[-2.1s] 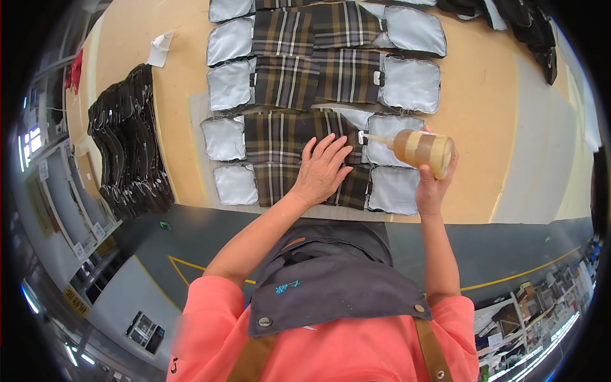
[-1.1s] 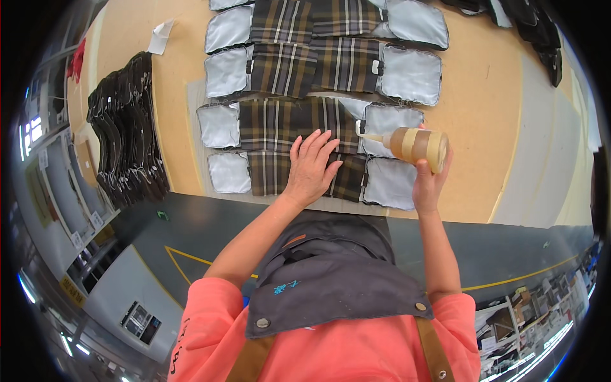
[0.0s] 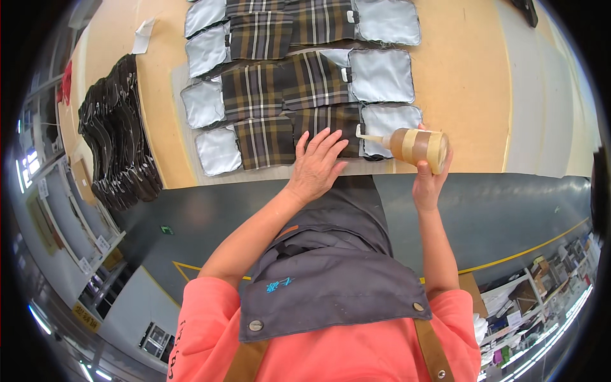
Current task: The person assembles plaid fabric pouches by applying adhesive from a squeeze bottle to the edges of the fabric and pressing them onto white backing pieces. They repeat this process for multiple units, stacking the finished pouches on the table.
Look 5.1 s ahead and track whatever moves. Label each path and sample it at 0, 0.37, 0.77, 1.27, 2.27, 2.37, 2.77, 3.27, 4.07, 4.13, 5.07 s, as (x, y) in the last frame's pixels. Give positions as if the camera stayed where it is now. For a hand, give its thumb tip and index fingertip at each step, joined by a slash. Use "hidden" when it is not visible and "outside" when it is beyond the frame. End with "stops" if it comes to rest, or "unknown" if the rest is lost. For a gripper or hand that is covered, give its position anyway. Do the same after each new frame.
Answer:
glue squeeze bottle: (416, 147) (421, 142) (443, 129) (451, 89) (283, 115) (284, 118) (284, 111) (283, 100) (267, 53) (265, 55) (272, 60)
left hand: (342, 165)/(345, 141) (339, 165)/(343, 143) (326, 170)/(325, 148) (291, 149)/(266, 130) (316, 154)/(293, 134) (317, 155)/(293, 135) (315, 156)/(291, 136) (316, 158)/(292, 135) (295, 94)/(262, 80) (296, 95)/(264, 81) (306, 104)/(276, 87)
right hand: (422, 159)/(437, 132) (426, 155)/(441, 129) (469, 141)/(443, 117) (493, 113)/(460, 79) (282, 126)/(296, 90) (283, 130)/(298, 92) unknown

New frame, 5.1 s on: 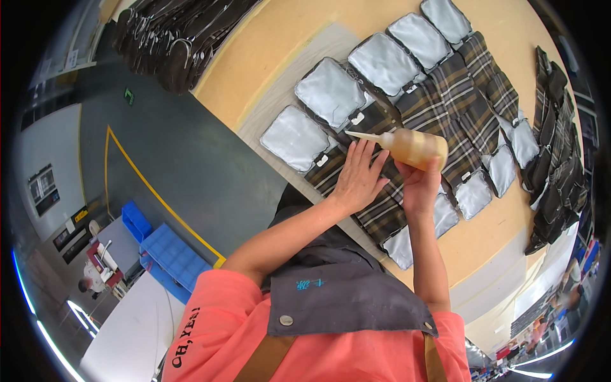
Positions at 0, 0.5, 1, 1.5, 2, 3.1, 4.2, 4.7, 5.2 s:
glue squeeze bottle: (415, 148) (500, 139) (470, 117) (467, 118) (492, 124) (522, 112) (497, 98) (562, 136) (548, 134)
left hand: (386, 181)/(386, 151) (429, 141)/(431, 109) (425, 153)/(428, 122) (424, 158)/(427, 128) (430, 165)/(436, 135) (454, 127)/(458, 95) (455, 134)/(457, 102) (483, 85)/(482, 54) (477, 90)/(476, 62)
right hand: (440, 159)/(431, 139) (510, 165)/(500, 140) (462, 132)/(477, 126) (458, 137)/(475, 125) (500, 149)/(483, 123) (516, 134)/(515, 124) (495, 117)/(491, 108) (551, 164)/(546, 133) (542, 161)/(531, 136)

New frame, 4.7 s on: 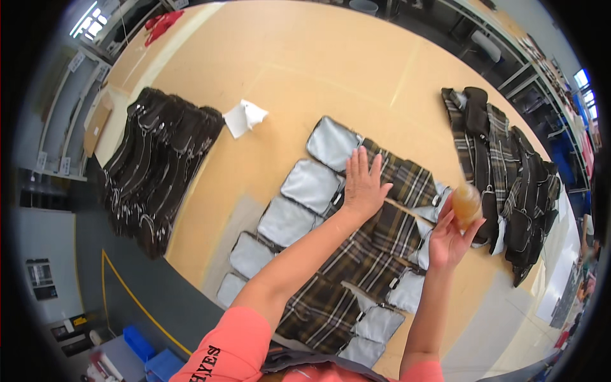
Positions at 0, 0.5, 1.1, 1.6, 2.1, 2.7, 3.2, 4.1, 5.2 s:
glue squeeze bottle: (466, 205) (451, 211) (418, 181) (404, 171) (405, 171) (410, 177) (471, 326) (448, 350) (448, 350)
plaid zippered fabric panel: (396, 175) (396, 175) (396, 175) (396, 175) (396, 175) (396, 175) (396, 176) (380, 169) (394, 177)
left hand: (390, 187)/(379, 158) (391, 192)/(381, 165) (395, 197)/(383, 168) (395, 198)/(383, 171) (395, 198)/(383, 171) (394, 197)/(385, 167) (391, 196)/(388, 173) (323, 126)/(322, 130) (361, 235)/(367, 226)
right hand: (482, 222)/(465, 195) (470, 226)/(454, 206) (429, 187)/(436, 175) (411, 176)/(422, 167) (411, 177)/(421, 167) (431, 185)/(421, 175) (485, 324)/(480, 316) (396, 188)/(407, 176) (382, 237)/(388, 229)

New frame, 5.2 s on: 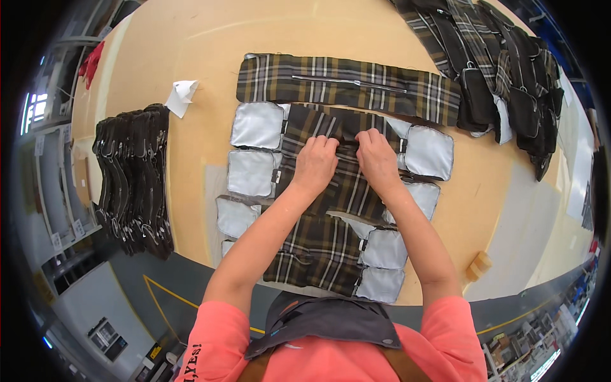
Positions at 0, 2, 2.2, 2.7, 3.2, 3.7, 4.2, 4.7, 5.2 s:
plaid zippered fabric panel: (336, 189) (328, 179) (335, 178) (329, 182) stops
plaid zippered fabric panel: (312, 236) (312, 236) (312, 236) (311, 232) (312, 230) (318, 222) (311, 230) stops
left hand: (334, 155)/(336, 145) (244, 145)/(253, 141) (247, 148)/(248, 142) (300, 224)/(292, 207) (282, 224)/(284, 212) (230, 196)/(226, 191) (243, 216)/(234, 208) (303, 267)/(307, 259) (277, 266)/(277, 261)
right hand: (359, 150)/(361, 140) (433, 198)/(431, 187) (441, 190)/(440, 181) (349, 235)/(360, 225) (350, 241)/(353, 237) (418, 234)/(418, 232) (391, 250)/(402, 246) (324, 268)/(325, 264) (416, 289)/(411, 282)

